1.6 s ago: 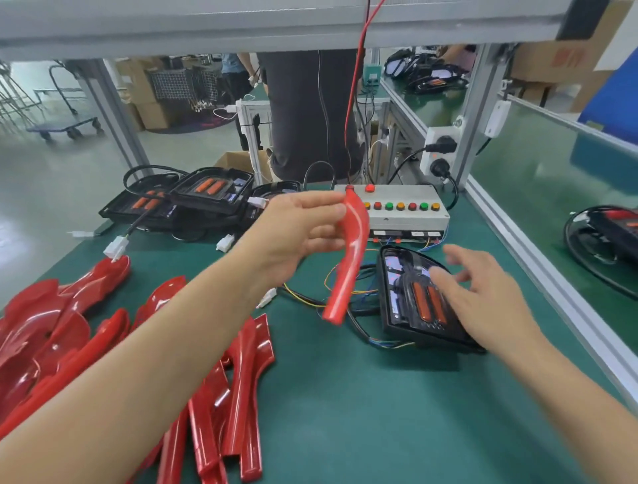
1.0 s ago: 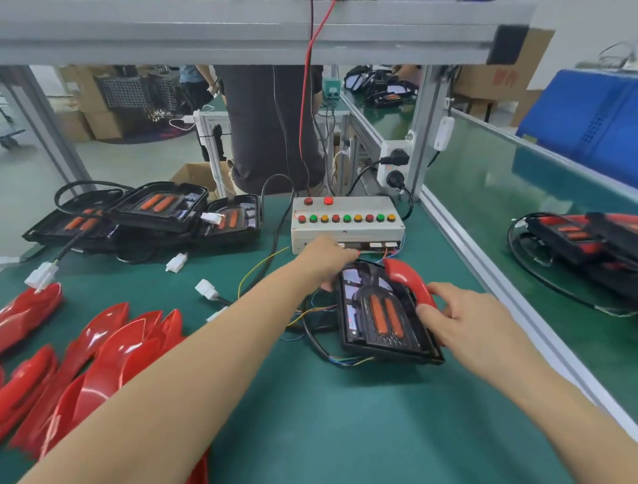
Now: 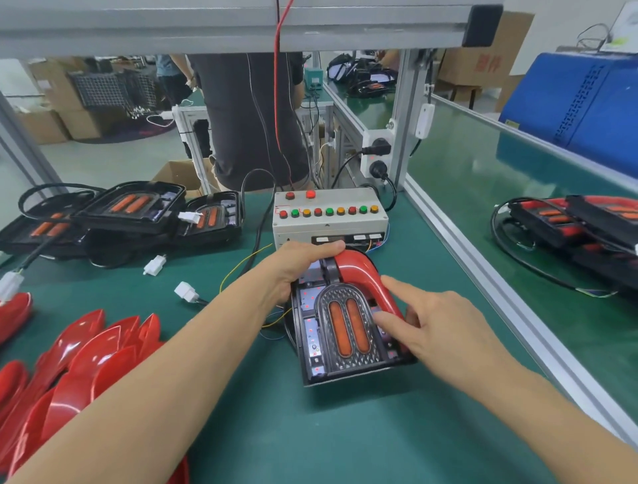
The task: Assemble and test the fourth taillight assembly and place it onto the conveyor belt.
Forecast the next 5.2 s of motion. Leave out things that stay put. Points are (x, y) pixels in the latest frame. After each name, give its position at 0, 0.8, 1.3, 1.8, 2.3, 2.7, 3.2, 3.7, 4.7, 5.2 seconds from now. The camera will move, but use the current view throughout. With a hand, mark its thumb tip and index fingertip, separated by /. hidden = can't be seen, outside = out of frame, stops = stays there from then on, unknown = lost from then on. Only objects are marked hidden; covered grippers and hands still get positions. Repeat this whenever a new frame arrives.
black taillight housing with cable: (349, 319) (352, 317) (350, 317) (344, 313) (348, 306) (360, 301) (353, 301) (350, 303) (333, 311) (341, 310)
curved red lens strip: hidden hidden hidden hidden hidden outside outside (4, 323) (314, 247) (355, 276)
left hand: (352, 249)/(340, 261) (351, 249)/(343, 254) (340, 249)/(338, 247) (340, 248)/(336, 246) (326, 224)/(331, 241) (93, 238)/(99, 235) (43, 321)/(6, 306) outside/(5, 337) (304, 190)/(302, 201) (327, 258)/(311, 264)
right hand: (372, 301)/(373, 259) (366, 315)/(358, 315) (361, 316)/(357, 312) (370, 332)/(358, 319) (371, 326)/(364, 313) (383, 312)/(369, 317) (380, 320)/(366, 314) (373, 321)/(365, 312) (330, 293)/(331, 264) (362, 317)/(360, 276)

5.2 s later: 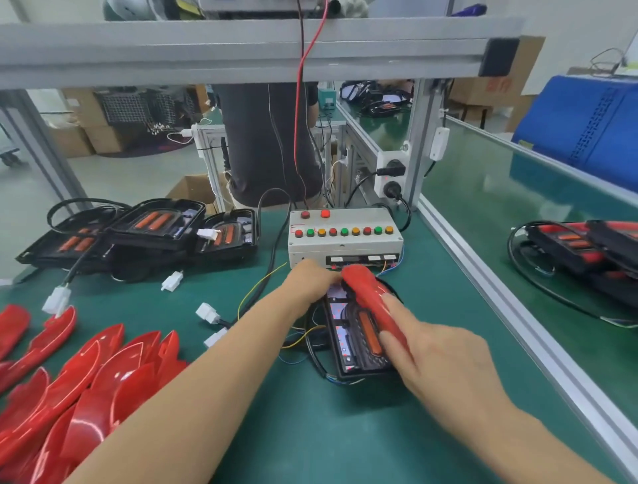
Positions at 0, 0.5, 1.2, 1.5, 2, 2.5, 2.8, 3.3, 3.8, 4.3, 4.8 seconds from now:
black taillight housing with cable: (359, 334) (381, 317) (377, 311) (383, 308) (389, 308) (393, 307) (399, 294) (431, 305) hidden hidden hidden
curved red lens strip: hidden (397, 292) (395, 286) (400, 282) (408, 280) (412, 279) (419, 270) (467, 295) hidden hidden hidden
curved red lens strip: (373, 299) (345, 305) (344, 308) (351, 308) (352, 306) (354, 307) (363, 296) (394, 290) hidden hidden hidden
left hand: (342, 279)/(326, 285) (329, 247)/(346, 261) (340, 264)/(339, 259) (342, 260)/(340, 253) (348, 260)/(351, 256) (346, 263)/(346, 258) (362, 265)/(355, 256) (400, 249)/(411, 255) unknown
right hand: (379, 341)/(377, 299) (365, 357)/(365, 318) (381, 352)/(367, 312) (387, 354)/(370, 346) (371, 374)/(365, 345) (356, 380)/(360, 357) (367, 351)/(370, 335) (483, 274)/(390, 275) unknown

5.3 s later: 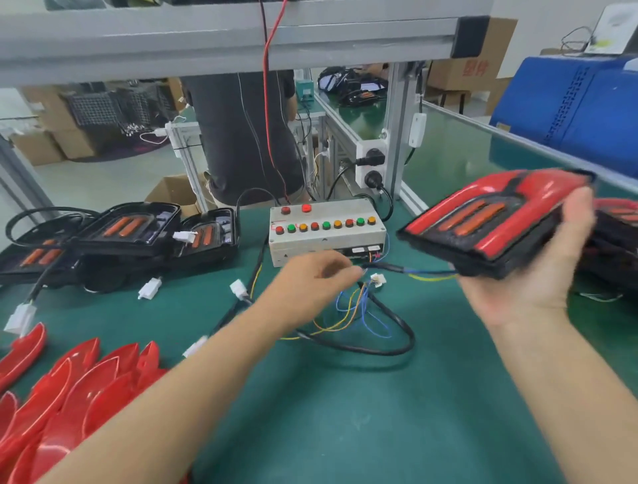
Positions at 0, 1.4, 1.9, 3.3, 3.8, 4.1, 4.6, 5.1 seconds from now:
white test connector with colored wires: (378, 280) (378, 280) (378, 280) (351, 291) (363, 298) (364, 286) (221, 196) (319, 281)

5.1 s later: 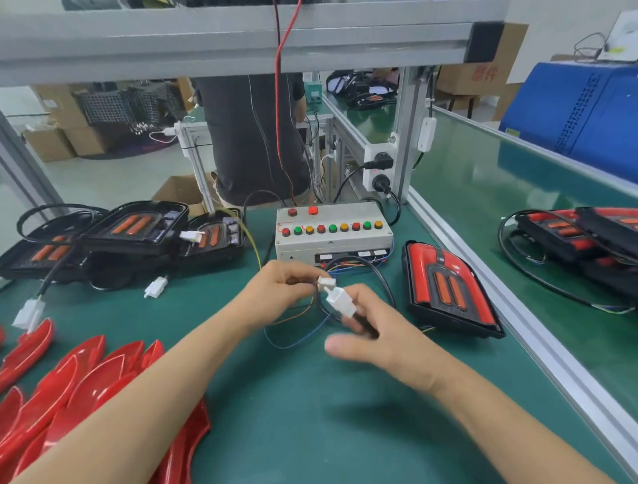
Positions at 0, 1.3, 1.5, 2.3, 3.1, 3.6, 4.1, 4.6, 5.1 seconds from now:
black taillight housing with cable: (452, 289) (452, 289) (452, 289) (450, 289) (435, 285) (434, 289) (437, 289) (446, 294) (449, 291)
curved red lens strip: (419, 272) (419, 272) (419, 272) (419, 273) (399, 272) (399, 278) (400, 276) (410, 281) (411, 277)
white test connector with colored wires: (326, 284) (311, 279) (315, 288) (314, 319) (316, 353) stops
left hand: (312, 290)/(333, 282) (306, 286)/(309, 287) (305, 289)/(312, 289) (311, 316)/(320, 318) (343, 319)/(338, 315) (278, 252)/(285, 219) (273, 246)/(288, 224) (334, 261)/(347, 212) (366, 264)/(362, 214)
right hand: (317, 329)/(326, 312) (342, 271)/(331, 291) (334, 279)/(328, 299) (457, 278)/(481, 290) (481, 266)/(431, 275) (482, 273)/(433, 278) (486, 276)/(435, 276) (492, 281)/(451, 278) (495, 277)/(450, 273)

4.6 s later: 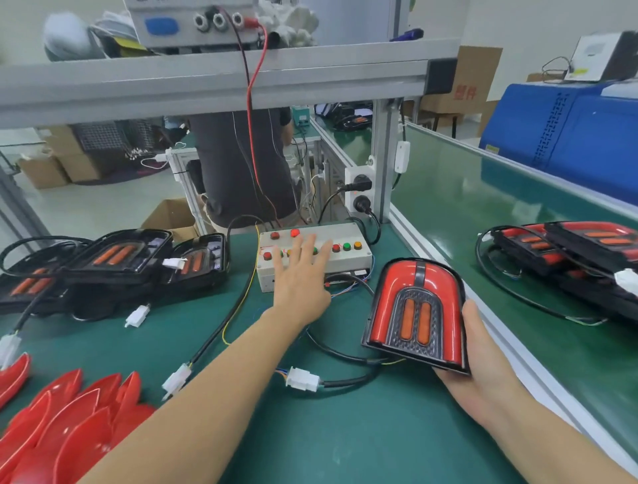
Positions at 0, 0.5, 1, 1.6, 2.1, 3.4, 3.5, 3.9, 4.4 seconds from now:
black taillight housing with cable: (418, 314) (419, 312) (413, 310) (414, 311) (414, 312) (419, 328) (419, 329) (433, 335) (433, 335)
curved red lens strip: (449, 304) (452, 300) (446, 302) (447, 303) (448, 304) (448, 319) (449, 319) (458, 328) (458, 328)
curved red lens strip: (387, 301) (387, 297) (382, 298) (382, 298) (383, 298) (387, 315) (388, 313) (400, 313) (400, 313)
white test connector with colored wires: (293, 378) (293, 378) (293, 378) (293, 378) (293, 378) (293, 378) (293, 378) (296, 369) (303, 369)
left hand: (315, 283)/(326, 235) (347, 285)/(341, 236) (361, 287)/(345, 241) (338, 284)/(345, 242) (353, 282)/(345, 239) (322, 362)/(346, 338) (303, 395)/(328, 362) (308, 378)/(309, 359) (305, 386)/(313, 369)
right hand: (464, 299)/(425, 297) (466, 295)/(423, 292) (459, 295)/(414, 294) (461, 297)/(417, 292) (461, 294)/(418, 294) (449, 304)/(426, 317) (444, 301)/(438, 314) (293, 382)/(306, 358) (306, 360)/(313, 359)

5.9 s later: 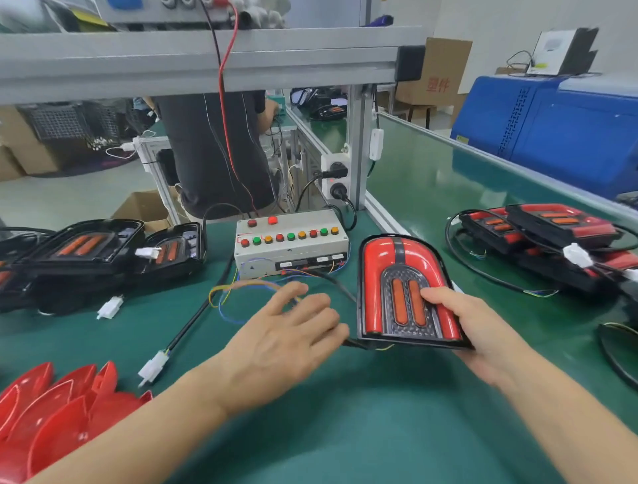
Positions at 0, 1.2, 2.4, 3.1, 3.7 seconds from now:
black taillight housing with cable: (409, 292) (399, 301) (411, 311) (423, 304) (426, 289)
curved red lens strip: (436, 276) (425, 286) (435, 293) (451, 286) (453, 275)
curved red lens strip: (374, 281) (369, 288) (377, 307) (393, 297) (392, 280)
white test connector with colored wires: hidden (373, 318) (342, 341) (332, 313) (202, 345)
left hand: (312, 318)/(329, 325) (309, 283)/(316, 251) (362, 291)/(376, 254) (295, 283)/(298, 277) (237, 273)/(248, 235)
right hand: (416, 295)/(399, 299) (410, 307)/(406, 311) (422, 310)/(416, 315) (434, 302)/(434, 304) (442, 297)/(432, 301)

